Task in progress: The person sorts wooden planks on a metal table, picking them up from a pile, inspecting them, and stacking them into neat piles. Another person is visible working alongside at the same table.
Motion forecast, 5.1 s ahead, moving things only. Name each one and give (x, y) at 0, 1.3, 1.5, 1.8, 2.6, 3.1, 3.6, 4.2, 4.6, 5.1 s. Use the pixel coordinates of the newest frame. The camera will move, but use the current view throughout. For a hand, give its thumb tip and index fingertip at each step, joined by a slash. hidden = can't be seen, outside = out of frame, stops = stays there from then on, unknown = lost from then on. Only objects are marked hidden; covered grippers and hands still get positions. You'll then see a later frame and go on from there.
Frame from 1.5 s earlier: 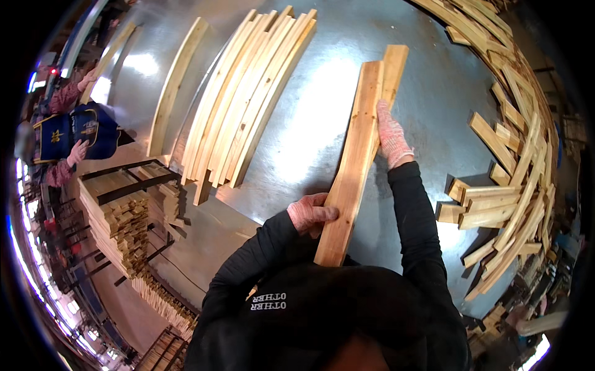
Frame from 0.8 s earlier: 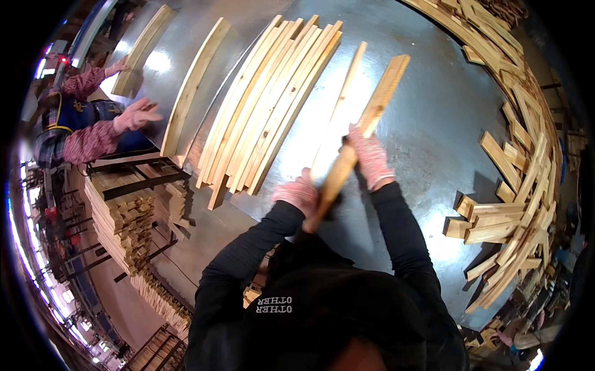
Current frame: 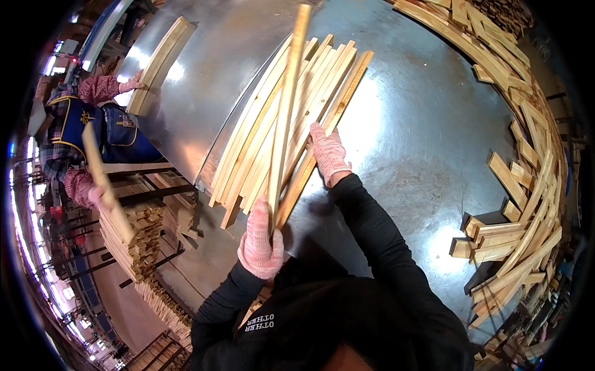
pale wooden plank: (287, 116) (207, 91) (197, 119) stops
small bunch of pale planks: hidden (501, 247) (498, 245) (495, 233) (460, 216) (462, 211) (405, 194) (374, 195) (328, 155) (321, 157)
bunch of wooden planks: hidden hidden hidden hidden hidden hidden hidden (415, 173) (421, 197) (451, 203)
left hand: (271, 233)/(258, 201) (199, 123)/(194, 116) (306, 100)/(298, 81) (495, 230)/(491, 200) (432, 226)/(424, 204) (404, 193)/(396, 176) (373, 212)/(387, 208) (363, 227)/(365, 204) (324, 196)/(300, 163) (350, 220)/(348, 197)
right hand: (315, 124)/(324, 127) (477, 263)/(487, 273) (496, 243)/(491, 269) (497, 242)/(494, 240) (452, 232)/(474, 223) (443, 246)/(449, 232) (401, 225)/(419, 200) (373, 214)/(399, 193) (412, 232)/(405, 209) (416, 242)/(449, 234)

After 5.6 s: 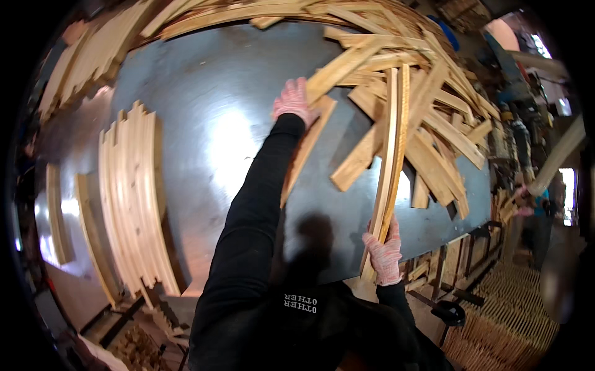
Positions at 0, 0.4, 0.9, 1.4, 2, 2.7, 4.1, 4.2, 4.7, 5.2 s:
large bundle of wooden planks: (132, 204) (132, 204) (132, 204) (132, 204) (132, 204) (132, 204) (163, 195) (158, 198) (163, 191) (108, 141)
pale wooden plank: (94, 241) (94, 241) (94, 241) (94, 241) (93, 220) (92, 224) (82, 216) (87, 217) (92, 234) (89, 229)
bunch of wooden planks: (390, 167) (423, 99) (333, 141) (196, 182) (186, 109) hidden hidden hidden hidden hidden
pair of wooden planks: (339, 70) (294, 145) (265, 168) (186, 186) (178, 186) hidden hidden hidden hidden hidden
left hand: (311, 112)/(294, 85) (276, 211)/(253, 185) (268, 217)/(280, 210) (201, 246)/(196, 238) (114, 264)/(98, 261) (116, 272)/(96, 264) (101, 247)/(95, 243) (103, 249)/(91, 242) (122, 189)/(109, 177) (54, 160)/(61, 130)
right hand: (367, 233)/(387, 209) (394, 133)/(427, 127) (323, 192)/(324, 173) (200, 219)/(219, 195) (202, 179)/(207, 166) (96, 164)/(88, 159) (195, 194)/(215, 175) (188, 194)/(211, 175) (181, 159)/(197, 140) (134, 78)/(129, 83)

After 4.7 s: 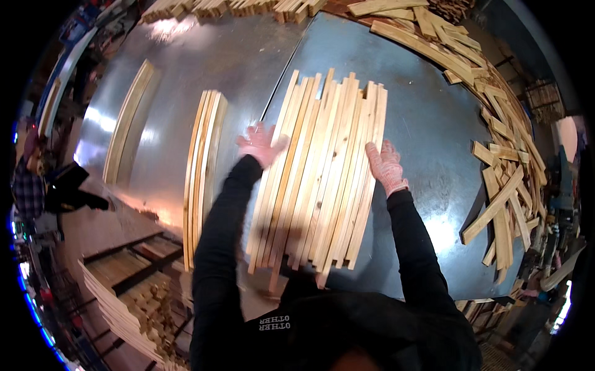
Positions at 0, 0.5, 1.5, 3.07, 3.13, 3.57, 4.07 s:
large bundle of wooden planks: (321, 172) (358, 101) (335, 169) (229, 159) (216, 157) (198, 157) (198, 157)
pale wooden plank: (202, 172) (203, 165) (207, 151) (163, 170) (153, 167) (157, 141) (163, 157)
left hand: (285, 146)/(263, 122) (292, 59)/(296, 32) (213, 193)/(179, 178) (164, 201)/(140, 176) (156, 202)/(133, 177) (162, 182)/(140, 154) (363, 200)/(362, 178)
right hand: (370, 157)/(385, 148) (460, 101)/(421, 80) (373, 182)/(390, 164) (249, 187)/(275, 150) (234, 187)/(261, 149) (247, 178)/(257, 144) (449, 205)/(472, 207)

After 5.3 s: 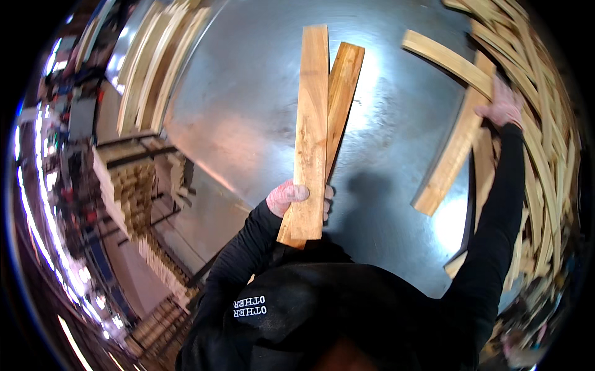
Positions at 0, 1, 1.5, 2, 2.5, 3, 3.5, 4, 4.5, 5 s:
bunch of long reddish planks: (312, 134) (333, 121) (357, 132) (354, 147) (343, 146) (421, 94) (350, 116) (254, 81) stops
bunch of short pale planks: hidden hidden (342, 112) (350, 115) (325, 108) (206, 102) (217, 117) (208, 119) (327, 118) (191, 89)
left hand: (307, 191)/(331, 180) (336, 149)/(344, 146) (338, 140)/(343, 135) (351, 145)/(332, 113) (320, 131)/(328, 124) (223, 153)/(229, 138) (230, 162)/(236, 147) (224, 169)/(228, 152) (300, 145)/(331, 145) (203, 167)/(212, 149)
right hand: (483, 105)/(495, 76) (454, 154)/(489, 172) (334, 169)/(376, 143) (348, 160)/(355, 145) (347, 152)/(329, 137) (381, 133)/(428, 118) (360, 142)/(340, 118) (310, 136)/(298, 125) (332, 121)/(354, 104) (263, 147)/(274, 124)

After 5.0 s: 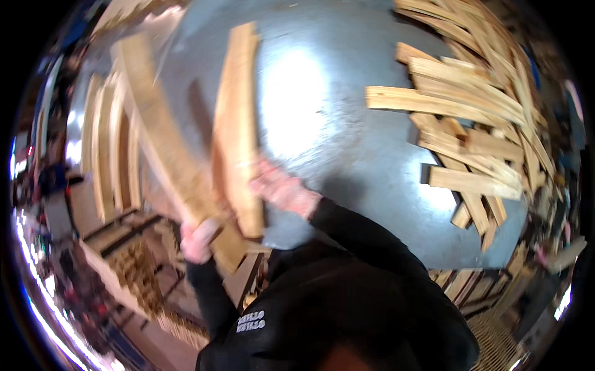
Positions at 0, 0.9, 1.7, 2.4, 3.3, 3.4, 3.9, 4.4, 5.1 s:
bunch of long reddish planks: (228, 130) (228, 130) (228, 130) (221, 109) (222, 125) stops
bunch of short pale planks: (172, 153) (288, 135) (302, 126) (306, 148) stops
knotty wooden plank: hidden hidden hidden hidden outside outside (217, 39) (207, 82) (309, 133)
left hand: (212, 223)/(212, 204) (285, 210)/(276, 192) (297, 198)/(268, 174) (214, 177)/(192, 161) (447, 71)/(430, 44) (436, 44)/(426, 31) (232, 127)/(202, 108) (232, 144)/(199, 127) (292, 193)/(247, 171)
right hand: (257, 183)/(257, 160) (404, 175)/(391, 155) (390, 150)/(379, 143) (398, 46)/(403, 16) outside unknown

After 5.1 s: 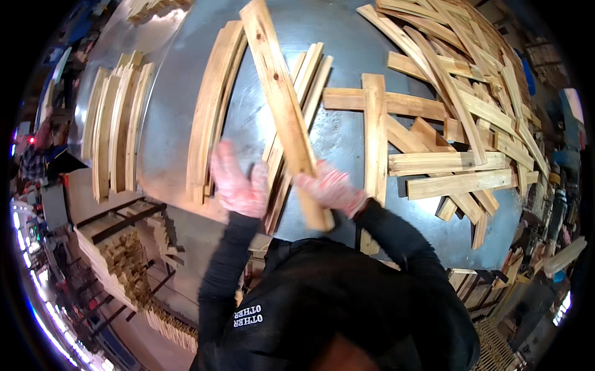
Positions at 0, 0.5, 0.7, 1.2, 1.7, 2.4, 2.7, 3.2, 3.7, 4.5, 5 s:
bunch of short pale planks: (297, 121) (297, 121) (297, 121) (299, 129) (291, 123) (289, 138) (289, 138) (289, 138) (253, 127) (254, 123) (258, 125)
knotty wooden plank: (284, 111) (161, 107) (158, 118) (152, 126) stops
tan wooden plank: (375, 153) (376, 148) (387, 139) (358, 152) (330, 137) (215, 130) (176, 104) (162, 115) (160, 134) stops
light wooden plank: hidden hidden hidden hidden hidden (343, 59) (346, 72) (369, 111) (378, 142) (337, 120) (288, 113)
light wooden plank: hidden hidden hidden hidden hidden hidden hidden hidden (430, 87) (430, 87) (399, 93)
left hand: (264, 164)/(225, 142) (156, 151)/(149, 149) (161, 154)/(152, 154) (306, 200)/(289, 156) (281, 185)/(252, 151) (220, 126)/(217, 99) (162, 167)/(149, 160) (160, 155)/(133, 139) (264, 169)/(242, 133) (273, 163)/(239, 137) (283, 162)/(249, 133)
right hand: (296, 177)/(300, 168) (352, 184)/(382, 159) (375, 177)/(406, 167) (355, 162)/(344, 156) (319, 153)/(319, 143) (277, 131)/(270, 107) (340, 78)/(340, 48) (361, 88)/(390, 70) (388, 144)/(367, 124) (321, 118)/(329, 118) (378, 112)/(402, 105)

